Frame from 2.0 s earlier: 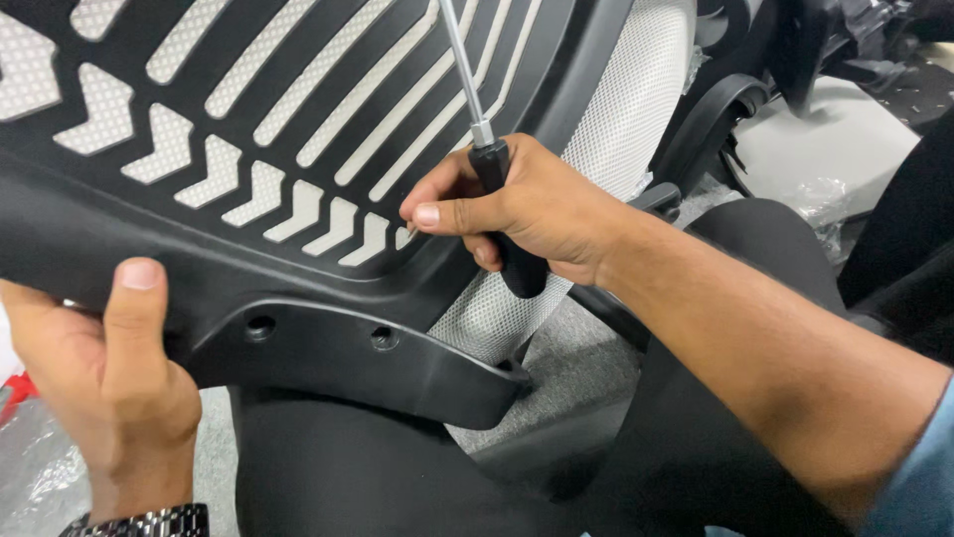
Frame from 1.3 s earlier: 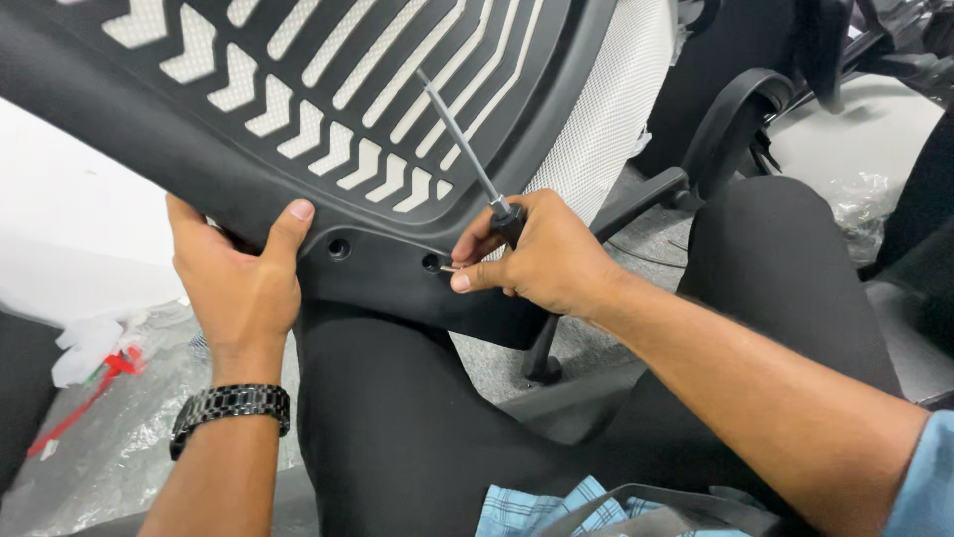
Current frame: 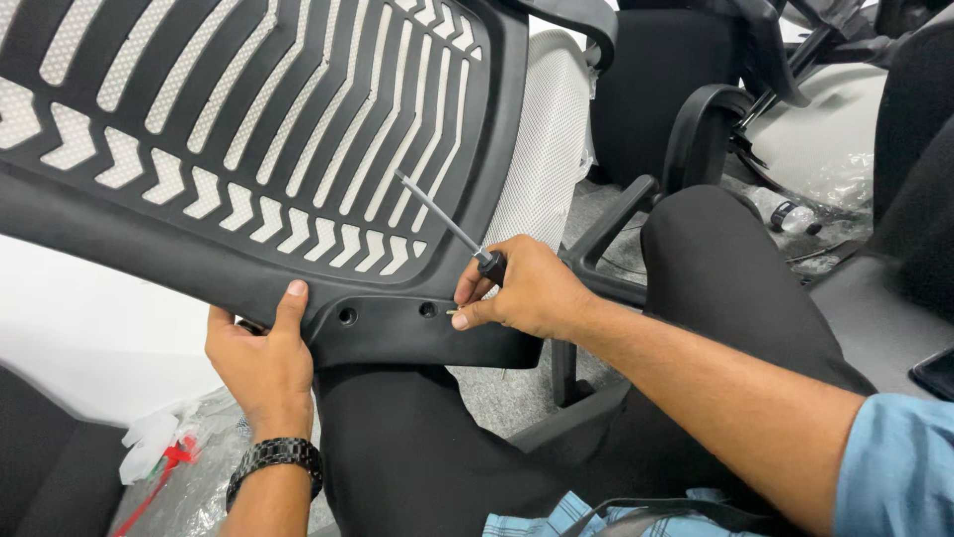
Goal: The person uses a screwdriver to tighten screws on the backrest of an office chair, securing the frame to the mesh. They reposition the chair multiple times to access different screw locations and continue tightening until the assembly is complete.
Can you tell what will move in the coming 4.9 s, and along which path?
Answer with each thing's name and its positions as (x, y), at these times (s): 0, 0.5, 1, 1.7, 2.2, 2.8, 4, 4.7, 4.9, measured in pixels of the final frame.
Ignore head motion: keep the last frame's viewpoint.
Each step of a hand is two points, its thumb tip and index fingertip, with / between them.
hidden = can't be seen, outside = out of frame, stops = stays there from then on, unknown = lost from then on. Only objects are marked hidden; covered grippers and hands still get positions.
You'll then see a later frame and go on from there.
black-handled screwdriver: (481, 257) (445, 273) (423, 280) (427, 266) (520, 331) (529, 326) (477, 255) (477, 268) (477, 273)
office chair with slotted black backrest and white mesh: (306, 127) (310, 121) (307, 128) (295, 125) (305, 120) (301, 114) (272, 126) (257, 120) (258, 121)
small metal screw: (452, 312) (438, 320) hidden hidden (431, 317) (435, 315) (428, 314) stops
left hand: (299, 284)/(257, 270) (362, 315)/(246, 291) (363, 305)/(243, 288) (406, 315)/(263, 306) (414, 313)/(266, 307) (420, 315)/(262, 309) (419, 318)/(269, 304) (417, 318)/(275, 305) (417, 317)/(279, 305)
right hand: (456, 325)/(466, 306) (443, 334)/(450, 314) (431, 319)/(435, 298) (435, 318)/(450, 304) (568, 355)/(530, 313) (574, 349)/(544, 321) (524, 249)/(483, 227) (525, 264)/(493, 235) (509, 275)/(482, 247)

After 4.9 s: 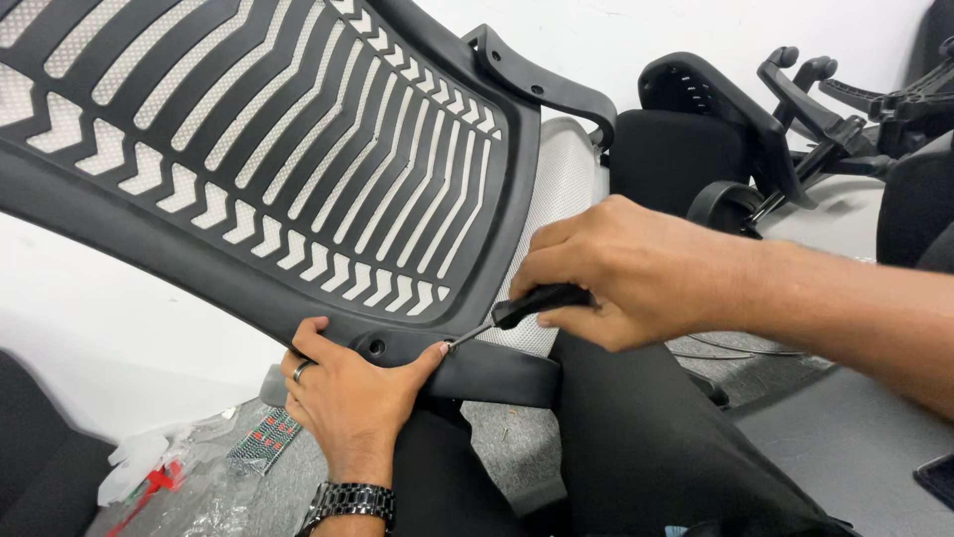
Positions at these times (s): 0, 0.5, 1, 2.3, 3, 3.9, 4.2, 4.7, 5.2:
black-handled screwdriver: (513, 312) (520, 319) (496, 304) (497, 296) (507, 291) (506, 315) (506, 306) (505, 320) (508, 319)
left hand: (442, 348)/(315, 323) (442, 347)/(318, 325) (441, 345)/(322, 328) (441, 347)/(333, 333) (440, 345)/(336, 336) (443, 351)/(339, 341) (441, 349)/(340, 340) (440, 351)/(340, 343) (435, 357)/(324, 342)
right hand: (543, 316)/(519, 289) (550, 329)/(547, 295) (524, 303)/(508, 288) (518, 289)/(522, 272) (557, 284)/(525, 262) (551, 307)/(552, 297) (547, 307)/(525, 277) (536, 323)/(517, 303) (547, 307)/(511, 292)

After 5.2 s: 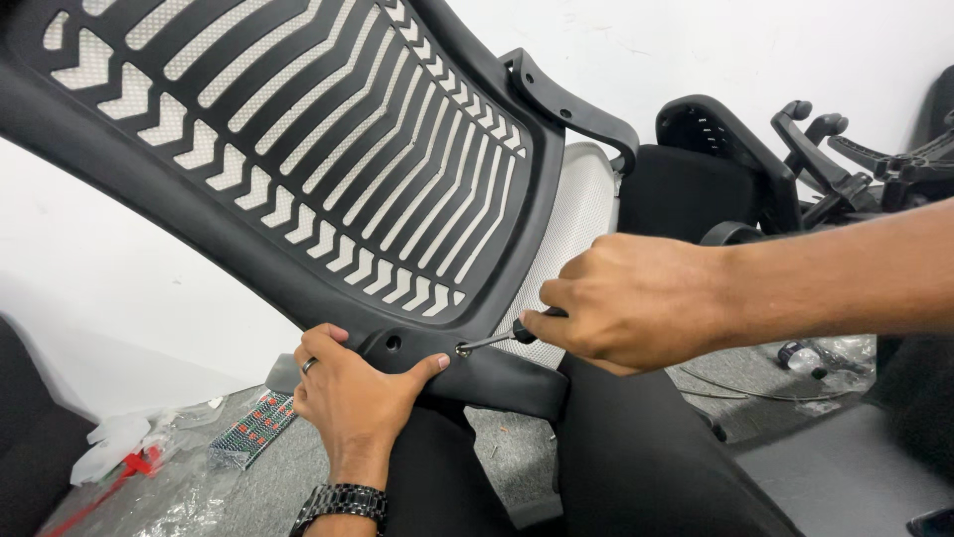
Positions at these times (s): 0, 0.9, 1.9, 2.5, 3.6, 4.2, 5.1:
black-handled screwdriver: (523, 330) (520, 333) (531, 317) (530, 327) (525, 325) (533, 335) (543, 333)
left hand: (442, 361)/(334, 334) (419, 367)/(314, 329) (419, 371)/(321, 334) (421, 371)/(319, 334) stops
right hand: (563, 322)/(528, 304) (554, 337)/(534, 328) (564, 328)/(540, 293) (558, 325)/(553, 315) (561, 322)/(538, 312) (589, 343)/(541, 329) (565, 330)/(553, 314)

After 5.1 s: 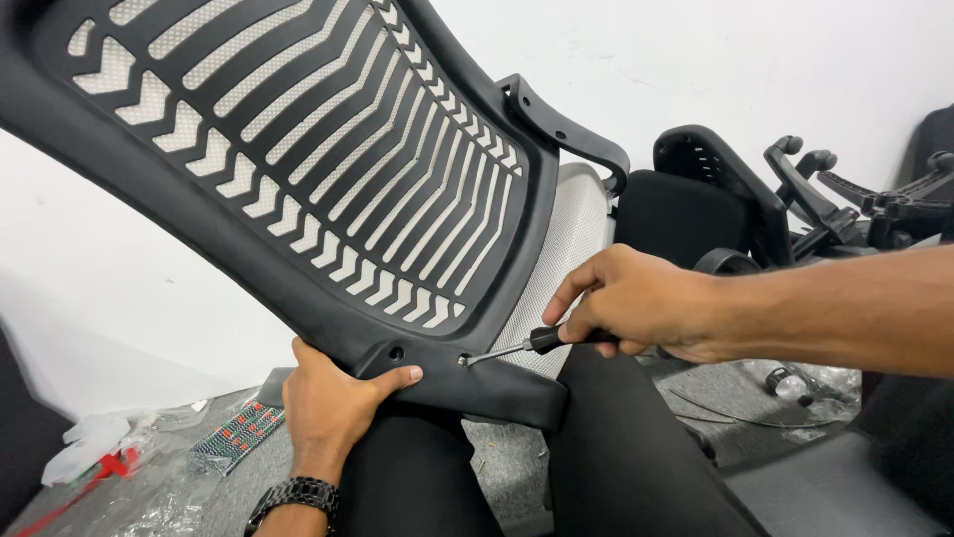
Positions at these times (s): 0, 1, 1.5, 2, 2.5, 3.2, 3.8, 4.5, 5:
black-handled screwdriver: (543, 340) (534, 342) (531, 339) (538, 344) (465, 260) (429, 320) (458, 328) (429, 380) (427, 373)
office chair with slotted black backrest and white mesh: (355, 170) (355, 179) (353, 173) (354, 176) (371, 226) (364, 238) (419, 223) (431, 206) (442, 207)
small metal screw: (464, 361) (462, 359) (464, 356) (464, 357) (450, 340) stops
left hand: (417, 373)/(318, 344) (415, 369)/(319, 341) (414, 367)/(317, 339) (412, 368)/(315, 338) (417, 378)/(315, 345) (406, 381)/(306, 350) (404, 369)/(320, 324) (398, 356)/(325, 314) outside
right hand: (564, 337)/(552, 322) (569, 351)/(547, 332) (570, 359)/(530, 332) (592, 359)/(548, 318) (484, 299)/(483, 280) (430, 378)/(421, 333) (440, 385)/(447, 334) (438, 401)/(423, 305) (433, 397)/(432, 304)

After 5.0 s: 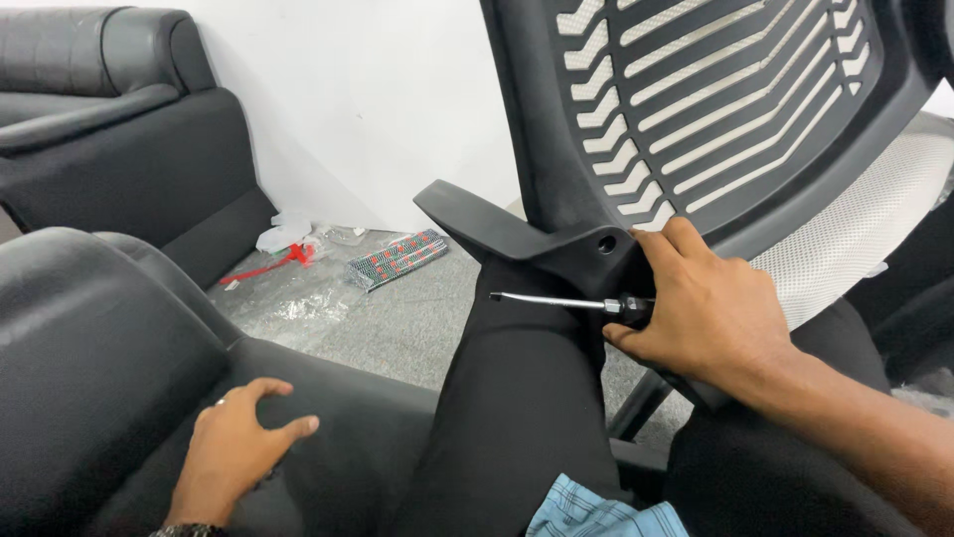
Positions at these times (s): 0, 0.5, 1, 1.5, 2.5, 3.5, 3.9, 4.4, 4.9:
black-handled screwdriver: (611, 306) (609, 306) (604, 311) (599, 311) (591, 305) (729, 330) (735, 303) (693, 320) (732, 264)
office chair with slotted black backrest and white mesh: (723, 112) (718, 106) (709, 111) (715, 113) (698, 42) (670, 64) (676, 77) (678, 100) (682, 118)
small metal screw: hidden (253, 462) (182, 399) (560, 238) (571, 228) hidden hidden hidden hidden
left hand: (316, 426)/(288, 393) (261, 472)/(263, 451) (182, 404)/(184, 390) (554, 241)/(546, 220) (575, 242)/(509, 212) (562, 248)/(559, 207) (583, 249)/(559, 199) (580, 245)/(556, 199) (587, 251)/(550, 190)
right hand: (611, 334)/(644, 232) (606, 333)/(644, 230) (604, 335)/(638, 235) (602, 333)/(634, 231) (609, 331)/(640, 243) (765, 395)/(738, 350) (726, 358)/(721, 338) (666, 379)/(647, 378) (689, 312)/(683, 304)

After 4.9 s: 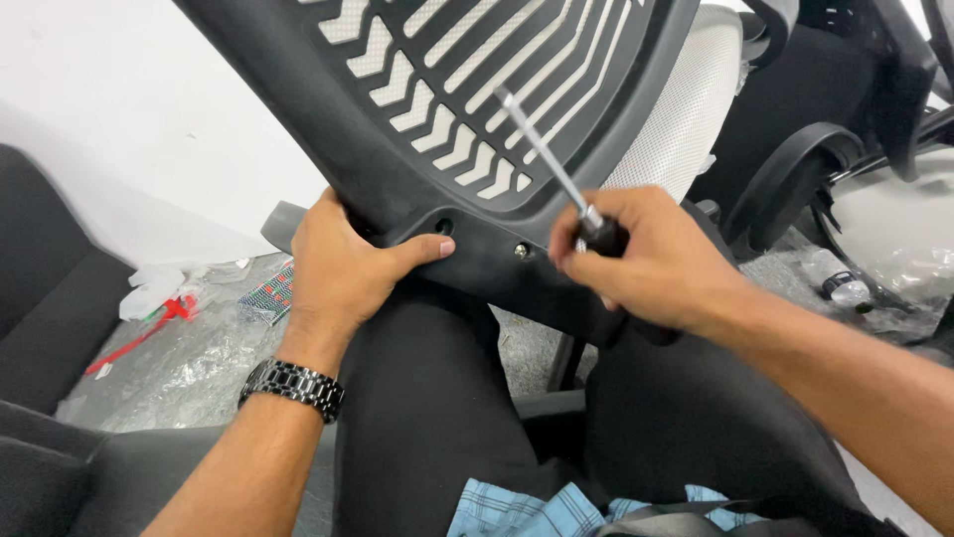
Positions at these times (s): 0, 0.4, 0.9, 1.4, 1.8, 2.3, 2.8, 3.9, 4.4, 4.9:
black-handled screwdriver: (590, 218) (497, 210) (510, 183) (504, 188) (498, 203) (582, 210) (588, 213) (502, 193) (515, 184) (530, 211)
office chair with slotted black backrest and white mesh: (499, 75) (487, 72) (513, 79) (499, 78) (487, 79) (488, 31) outside outside (458, 17) (459, 16)
small metal screw: hidden hidden hidden hidden (406, 269) (520, 248) (529, 252) (464, 245) (456, 247) (454, 245)
left hand: (449, 244)/(393, 187) (425, 285)/(379, 192) outside outside (379, 300)/(378, 285) (427, 232)/(349, 195) (442, 253)/(409, 198) (457, 268)/(438, 230) (454, 261)/(403, 208) (451, 254)/(378, 200)
right hand: (564, 280)/(558, 271) (464, 289)/(458, 199) (478, 266)/(464, 193) (477, 272)/(460, 200) (449, 274)/(437, 226) (517, 252)/(523, 248) (534, 259)/(536, 254) (470, 252)/(479, 242) (469, 256)/(511, 229) (539, 261)/(537, 206)

